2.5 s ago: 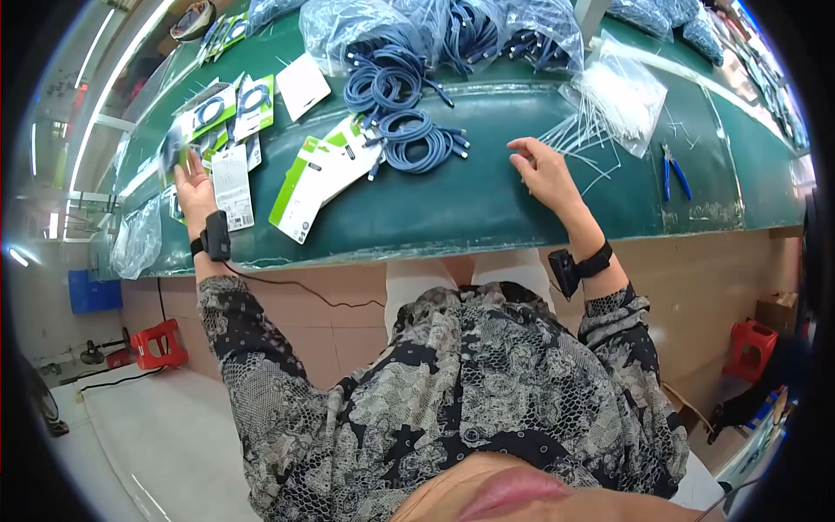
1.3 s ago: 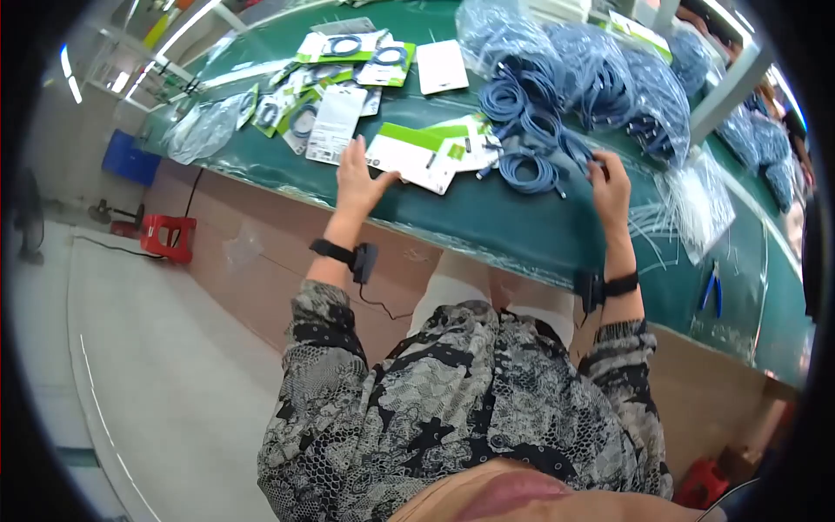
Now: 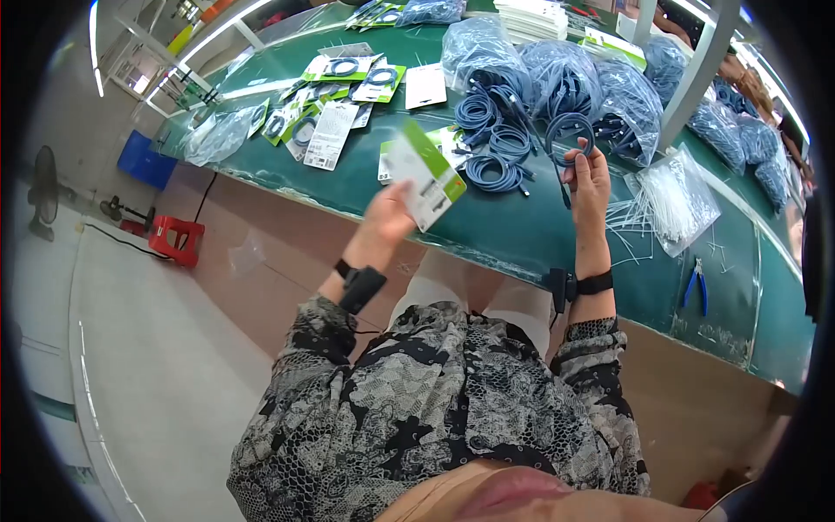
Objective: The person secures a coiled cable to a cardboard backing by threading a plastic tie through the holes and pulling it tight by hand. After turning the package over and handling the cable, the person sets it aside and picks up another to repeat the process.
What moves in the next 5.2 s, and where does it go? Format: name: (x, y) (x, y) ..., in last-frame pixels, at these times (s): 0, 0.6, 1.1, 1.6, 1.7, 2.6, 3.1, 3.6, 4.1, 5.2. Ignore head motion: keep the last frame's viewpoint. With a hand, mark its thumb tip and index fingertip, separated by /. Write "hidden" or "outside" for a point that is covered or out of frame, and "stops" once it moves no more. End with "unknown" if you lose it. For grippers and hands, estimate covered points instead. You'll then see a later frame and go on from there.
green and white backing card: (425, 175) (479, 210) (487, 232) (479, 208) (481, 209) (482, 220) (489, 229) (489, 211) (490, 215) (488, 221)
coiled blue cable: (569, 140) (504, 201) (509, 225) (509, 200) (513, 203) (530, 198) (498, 207) (505, 206) (498, 207) (503, 215)
left hand: (405, 176)/(418, 162) (467, 208)/(479, 196) (475, 216)/(486, 208) (481, 208)/(479, 194) (484, 209)/(482, 193) (471, 209)/(480, 205) (482, 222)/(491, 215) (490, 231)/(502, 217) (485, 227)/(496, 214) (475, 228)/(488, 219)
right hand: (582, 155)/(577, 149) (528, 203)/(509, 189) (511, 212)/(503, 201) (530, 223)/(528, 214) (525, 221)/(523, 214) (546, 219)/(536, 218) (511, 233)/(519, 220) (528, 230)/(527, 209) (519, 239)/(514, 212) (520, 251)/(513, 231)

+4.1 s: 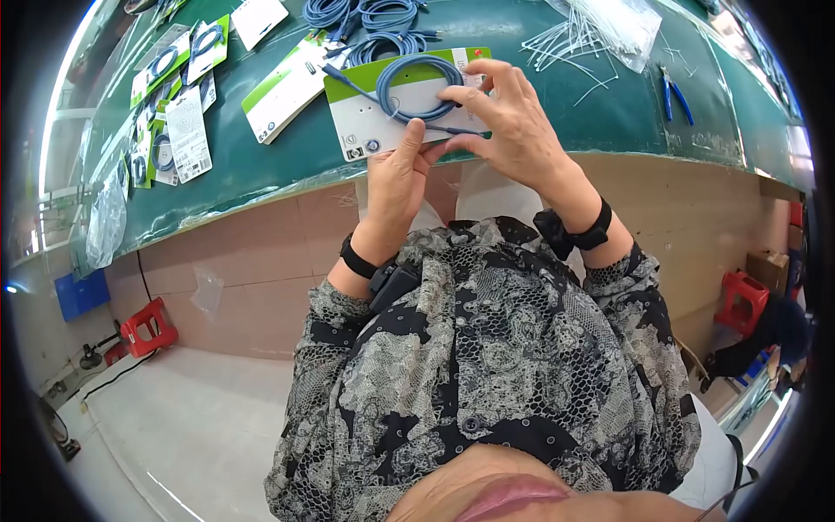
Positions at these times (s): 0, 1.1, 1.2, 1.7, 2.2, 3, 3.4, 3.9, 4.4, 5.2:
green and white backing card: (410, 103) (411, 112) (406, 107) (420, 115) (422, 126) (438, 111) (453, 95) (437, 54) (431, 57) (451, 81)
coiled blue cable: (419, 89) (429, 96) (430, 91) (417, 106) (411, 119) (418, 108) (425, 90) (399, 62) (396, 64) (424, 80)
white plastic zip tie: hidden hidden hidden hidden hidden (583, 71) (563, 60) (467, 103) hidden hidden
left hand: (416, 123)/(420, 100) (404, 131)/(414, 110) (403, 132)/(413, 112) (419, 140)/(420, 121) (416, 137)/(412, 121) (419, 123)/(406, 106) (421, 101)/(423, 88) (390, 74)/(406, 72) (389, 77)/(403, 74) (424, 100)/(424, 87)
right hand: (468, 116)/(447, 86) (475, 129)/(454, 109) (469, 129)/(452, 108) (458, 136)/(444, 125) (451, 150)/(440, 139) (616, 67)/(619, 64) (601, 78)/(602, 76) (488, 114)/(491, 112) unknown

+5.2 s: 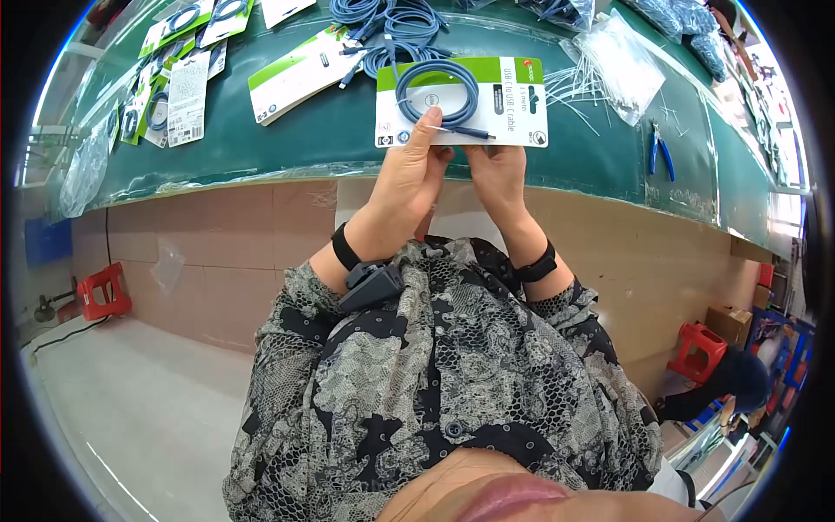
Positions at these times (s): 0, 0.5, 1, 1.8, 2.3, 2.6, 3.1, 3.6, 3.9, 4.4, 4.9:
green and white backing card: (461, 102) (441, 101) (456, 102) (462, 95) (515, 146) (549, 206) (563, 210) (562, 214) (558, 216) (488, 76) (473, 69)
coiled blue cable: (436, 95) (424, 93) (441, 95) (465, 100) (540, 173) (577, 311) (590, 349) (593, 344) (584, 349) (497, 79) (481, 76)
white plastic zip tie: hidden hidden (443, 150) (467, 127) (487, 109) hidden hidden hidden hidden (505, 118) (487, 100)
left hand: (432, 114)/(433, 102) (428, 117)/(428, 99) (438, 124)/(433, 100) (460, 131)/(441, 94) (504, 171)/(506, 133) (527, 212)/(553, 188) (526, 219)/(568, 213) (528, 221)/(574, 211) (526, 213)/(567, 198) (483, 115)/(474, 84) (468, 101)/(449, 68)
right hand: (460, 135)/(465, 116) (498, 175)/(497, 158) (460, 150)/(460, 143) (479, 143)/(490, 138) (474, 166)/(495, 145) (496, 234)/(508, 206) (511, 234)/(503, 195) (509, 246)/(515, 211) (543, 240)/(553, 210) (531, 119)/(544, 97) (509, 116)/(510, 99)

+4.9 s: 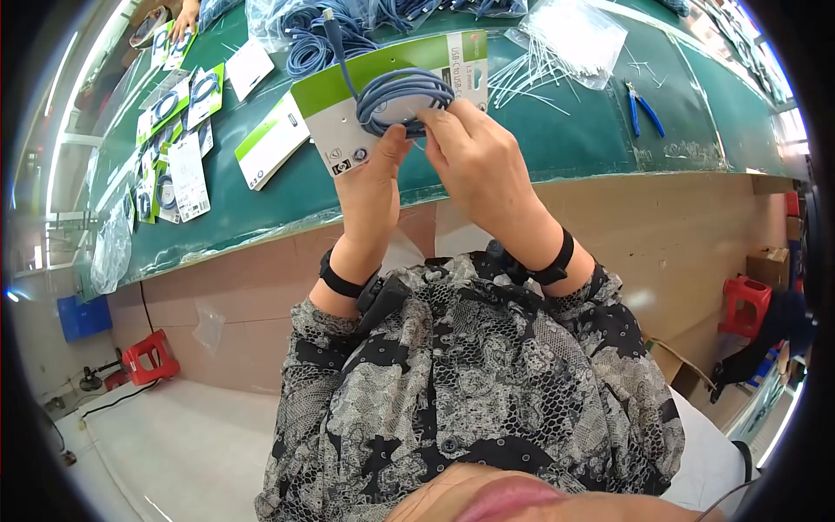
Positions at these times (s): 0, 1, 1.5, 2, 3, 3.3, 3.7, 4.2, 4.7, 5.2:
green and white backing card: (395, 99) (391, 104) (390, 107) (391, 107) (408, 125) (412, 130) stops
coiled blue cable: (404, 103) (397, 108) (398, 111) (398, 112) (412, 129) stops
white plastic zip tie: (420, 123) (410, 127) (411, 128) (410, 129) (408, 133) (415, 132) (410, 133) (411, 134) (416, 143) (423, 157)
left hand: (398, 131)/(376, 106) (394, 133)/(373, 111) (395, 135)/(371, 111) (395, 137)/(371, 113) (404, 149)/(391, 130) stops

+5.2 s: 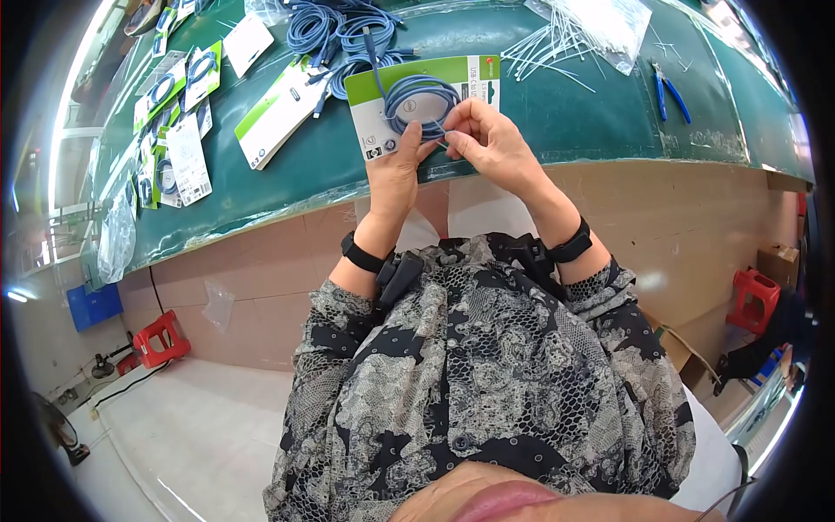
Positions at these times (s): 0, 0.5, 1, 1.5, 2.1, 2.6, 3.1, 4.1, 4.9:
green and white backing card: (423, 106) (425, 107) (426, 108) (429, 111) (429, 111) (429, 108) (441, 116) (434, 131) (421, 116)
coiled blue cable: (421, 107) (426, 115) (429, 116) (432, 119) (430, 119) (436, 113) (422, 127) (422, 132) (407, 119)
white plastic zip tie: (438, 132) (440, 125) (438, 127) (439, 130) (437, 130) (439, 144) (441, 159) (438, 158) (429, 150)
left hand: (415, 127)/(401, 106) (416, 129)/(401, 109) (419, 130)/(401, 111) (422, 134)/(411, 119) (421, 132)/(413, 120) (426, 135)/(419, 125) (409, 153)/(424, 135) (398, 160)/(401, 129) (366, 153)/(386, 122)
right hand: (449, 137)/(448, 127) (456, 133)/(453, 127) (459, 139)/(457, 131) (459, 139)/(458, 134) (454, 136)/(454, 131) (443, 134)/(446, 130) (459, 133)/(455, 103) (449, 137)/(446, 111) (477, 132)/(451, 116)

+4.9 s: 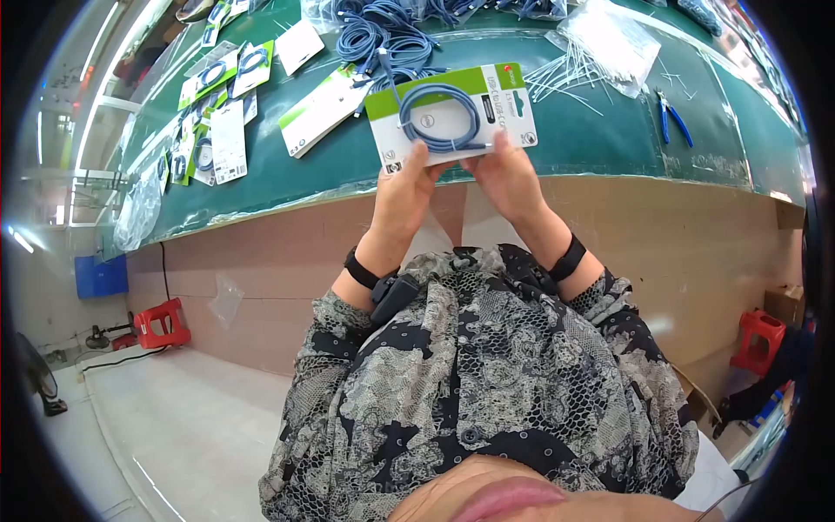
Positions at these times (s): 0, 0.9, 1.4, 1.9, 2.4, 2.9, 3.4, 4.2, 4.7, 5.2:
green and white backing card: (450, 116) (465, 148) (477, 137) (486, 137) (483, 146) (488, 164) (487, 175) (487, 159) (479, 126) (464, 97)
coiled blue cable: (438, 117) (465, 148) (480, 137) (490, 140) (489, 152) (500, 169) (497, 171) (508, 156) (495, 123) (466, 91)
white plastic zip tie: (454, 145) (491, 145) (506, 135) hidden hidden hidden (500, 152) (504, 133) (490, 102) (453, 73)
white plastic zip tie: hidden hidden hidden hidden hidden hidden hidden (564, 90) (547, 85) (567, 90)
left hand: (402, 139)/(420, 120) (425, 137)/(446, 142) (432, 153)/(445, 162) (429, 142)/(445, 149) (463, 162)/(474, 168) (479, 182)/(483, 175) (476, 183)/(480, 177) (479, 170)/(479, 155) (464, 134)/(459, 118) (438, 115)/(440, 105)
right hand: (495, 134)/(475, 121) (482, 138)/(475, 130) (492, 130)/(487, 124) (499, 131)/(493, 122) (477, 180)/(482, 139) (503, 207)/(499, 172) (503, 199)/(503, 162) (524, 183)/(510, 172) (565, 87)/(565, 83) (574, 89)/(573, 80)

